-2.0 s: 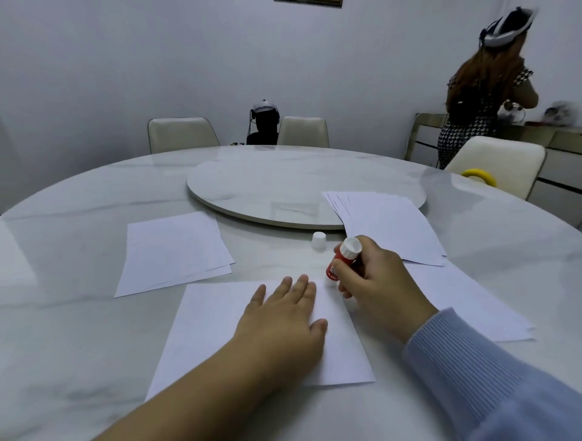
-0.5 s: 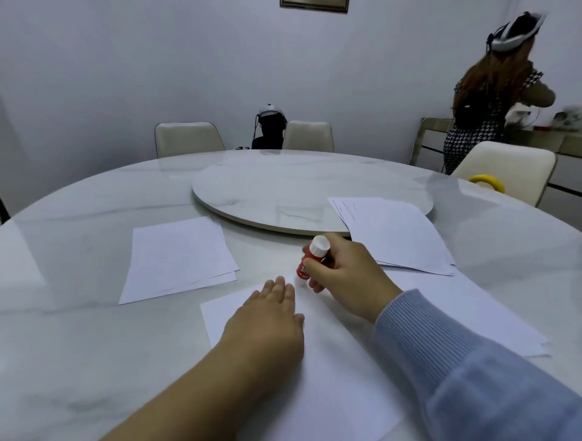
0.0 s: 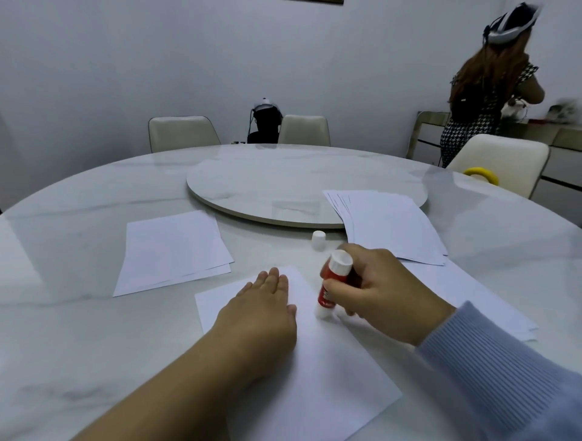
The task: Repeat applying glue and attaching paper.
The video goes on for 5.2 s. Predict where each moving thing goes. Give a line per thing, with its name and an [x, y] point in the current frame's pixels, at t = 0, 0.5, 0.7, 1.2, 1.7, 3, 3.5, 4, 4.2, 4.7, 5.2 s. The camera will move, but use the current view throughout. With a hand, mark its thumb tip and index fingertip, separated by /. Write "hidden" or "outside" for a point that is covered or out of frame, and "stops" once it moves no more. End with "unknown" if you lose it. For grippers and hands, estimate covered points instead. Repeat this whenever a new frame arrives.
red and white glue stick: [333, 284] [505, 270] [460, 188] [348, 196] [337, 223] stops
white paper sheet: [291, 350] [289, 342] [289, 344] [280, 328] [277, 325] [272, 329] [272, 330] [272, 330] [272, 330] [272, 330] hidden
white paper sheet: [464, 298] [464, 298] [464, 298] [464, 298] [464, 298] [428, 290] [453, 251] [374, 175] [294, 222] [274, 305] [274, 314]
left hand: [291, 295]/[286, 261] [281, 289]/[264, 267] [293, 285]/[277, 261] [312, 335]/[318, 290] [310, 332]/[314, 287] [299, 309]/[295, 278] [296, 302]/[295, 274] [270, 209]/[233, 150] [207, 225]/[193, 183] [209, 300]/[208, 296] [208, 317]/[206, 310]
right hand: [326, 283]/[332, 285] [498, 285]/[503, 281] [473, 190]/[447, 182] [347, 196]/[341, 199] [326, 227]/[334, 225] [458, 355]/[479, 346] [510, 253]/[506, 244] [469, 134]/[476, 140] [375, 205]/[385, 191] [337, 289]/[333, 292] [338, 298]/[334, 302]

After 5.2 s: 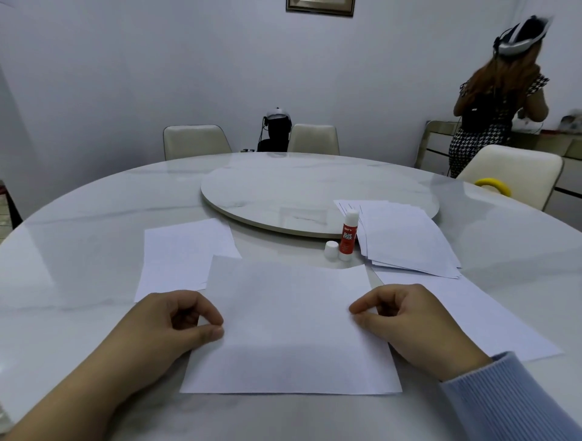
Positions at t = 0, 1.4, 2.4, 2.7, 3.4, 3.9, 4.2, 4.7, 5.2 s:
white paper sheet: [291, 326] [292, 325] [294, 337] [294, 339] [302, 342] [315, 347] [307, 394] [421, 258] [514, 147]
left hand: [225, 327]/[224, 319] [222, 329]/[223, 319] [224, 334]/[239, 319] [281, 301]/[280, 263] [280, 316]/[263, 269] [282, 325]/[258, 270] [231, 283]/[216, 249] [219, 279]/[215, 278] [228, 283]/[223, 271]
right hand: [352, 311]/[349, 315] [350, 313]/[348, 317] [352, 320]/[352, 311] [298, 314]/[299, 273] [309, 320]/[333, 279] [320, 404]/[331, 300] outside/[371, 423] unknown

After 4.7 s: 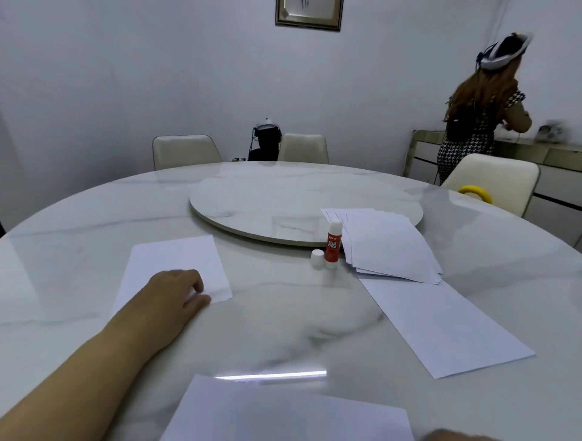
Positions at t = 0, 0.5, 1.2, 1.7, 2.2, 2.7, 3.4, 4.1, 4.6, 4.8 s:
red and white glue stick: [334, 246] [334, 246] [334, 246] [334, 244] [373, 206] [375, 276] [378, 338] [410, 245] [323, 272] [352, 308]
white paper sheet: [390, 266] [473, 162] [386, 248] stops
white paper sheet: [173, 275] [172, 278] [205, 255] [280, 368] [279, 350] [279, 350] [279, 350] [307, 366] stops
left hand: [206, 289]/[202, 288] [215, 293]/[210, 281] [175, 258]/[187, 259] [214, 375]/[249, 360] [290, 291]/[296, 263] [336, 329]/[337, 289] [336, 330]/[338, 291] [305, 298]/[309, 261] [310, 316]/[308, 280] [310, 316]/[308, 280]

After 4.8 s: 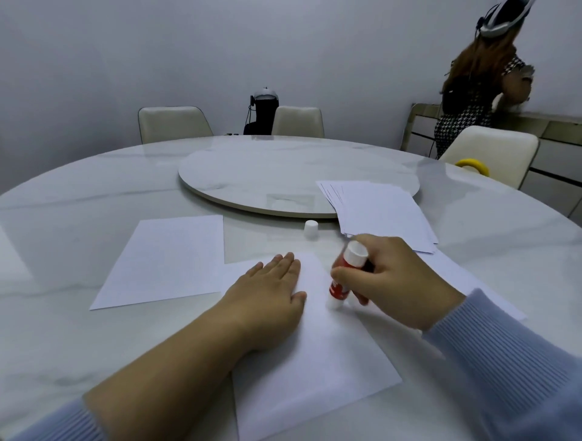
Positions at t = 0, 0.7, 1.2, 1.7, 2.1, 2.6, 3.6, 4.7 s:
red and white glue stick: [346, 275] [483, 244] [332, 255] [385, 329] [469, 243] [337, 244] [536, 197] [321, 220]
white paper sheet: [296, 334] [256, 342] [257, 342] [257, 342] [287, 335] [298, 341] [294, 340] [298, 332]
white paper sheet: [459, 282] [459, 282] [459, 282] [459, 282] [459, 282] [459, 282] [459, 282] [401, 272]
left hand: [303, 284]/[301, 250] [287, 310]/[340, 300] [306, 297]/[306, 261] [303, 297]/[303, 262] [309, 330]/[383, 328] [315, 291]/[310, 255] [305, 285]/[280, 269] [307, 291]/[290, 276]
right hand: [335, 267]/[343, 275] [487, 231]/[467, 235] [320, 252]/[323, 251] [372, 327]/[373, 329] [476, 231]/[452, 233] [328, 240]/[330, 239] [550, 205]/[524, 186] [453, 304]/[439, 307]

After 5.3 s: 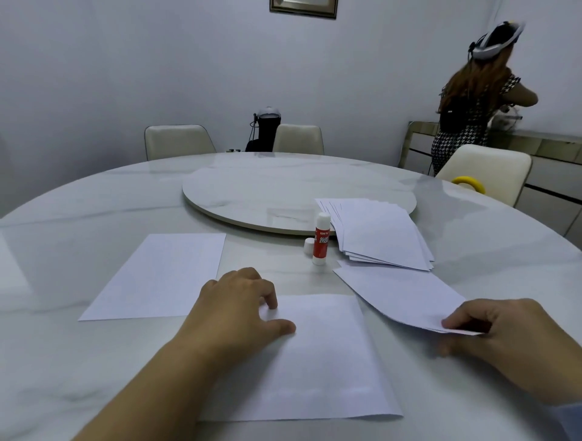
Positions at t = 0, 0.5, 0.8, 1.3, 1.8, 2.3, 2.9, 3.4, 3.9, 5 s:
white paper sheet: [409, 297] [440, 268] [335, 301] [279, 320] [281, 328] [277, 338] [276, 344] [276, 345] [277, 345] [277, 356]
left hand: [301, 319]/[280, 303] [253, 247]/[261, 266] [251, 266]/[256, 247] [211, 309]/[220, 283] [209, 328]/[216, 310] [201, 351]/[214, 319] [196, 358]/[209, 329] [196, 362]/[210, 329] [196, 364]/[211, 334] [262, 342]/[236, 281]
right hand: [435, 356]/[438, 333] [503, 266]/[477, 254] [404, 271]/[380, 266] [353, 321]/[341, 298] [338, 331]/[337, 326] [336, 335]/[336, 325] [335, 344]/[334, 329] [337, 347]/[335, 334] [335, 354]/[334, 338] [290, 332]/[317, 283]

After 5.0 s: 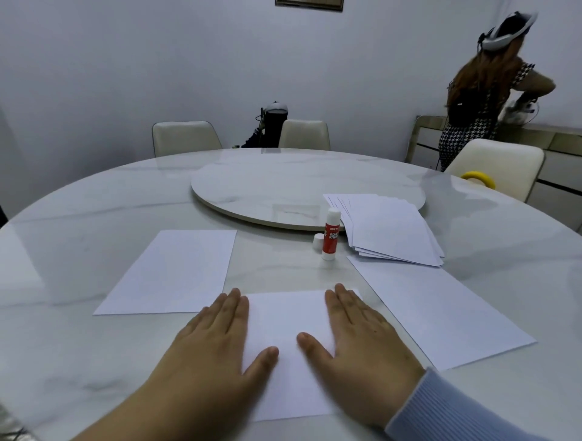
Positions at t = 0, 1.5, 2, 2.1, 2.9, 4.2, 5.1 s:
red and white glue stick: [331, 235] [331, 235] [331, 235] [330, 231] [344, 244] [436, 235] [329, 279]
white paper sheet: [289, 350] [389, 215] [390, 222] stops
white paper sheet: [173, 270] [237, 284] [258, 316] [259, 318] [259, 318] [286, 330] [286, 338]
left hand: [275, 336]/[248, 276] [255, 310]/[247, 303] [263, 318]/[263, 310] [265, 323]/[263, 312] [317, 296]/[314, 264] [294, 332]/[361, 310] [302, 289]/[297, 259]
right hand: [302, 327]/[327, 279] [396, 239]/[400, 229] [319, 239]/[339, 219] [315, 238]/[328, 231] [332, 231]/[340, 238] [460, 219]/[436, 217] [321, 275]/[329, 280]

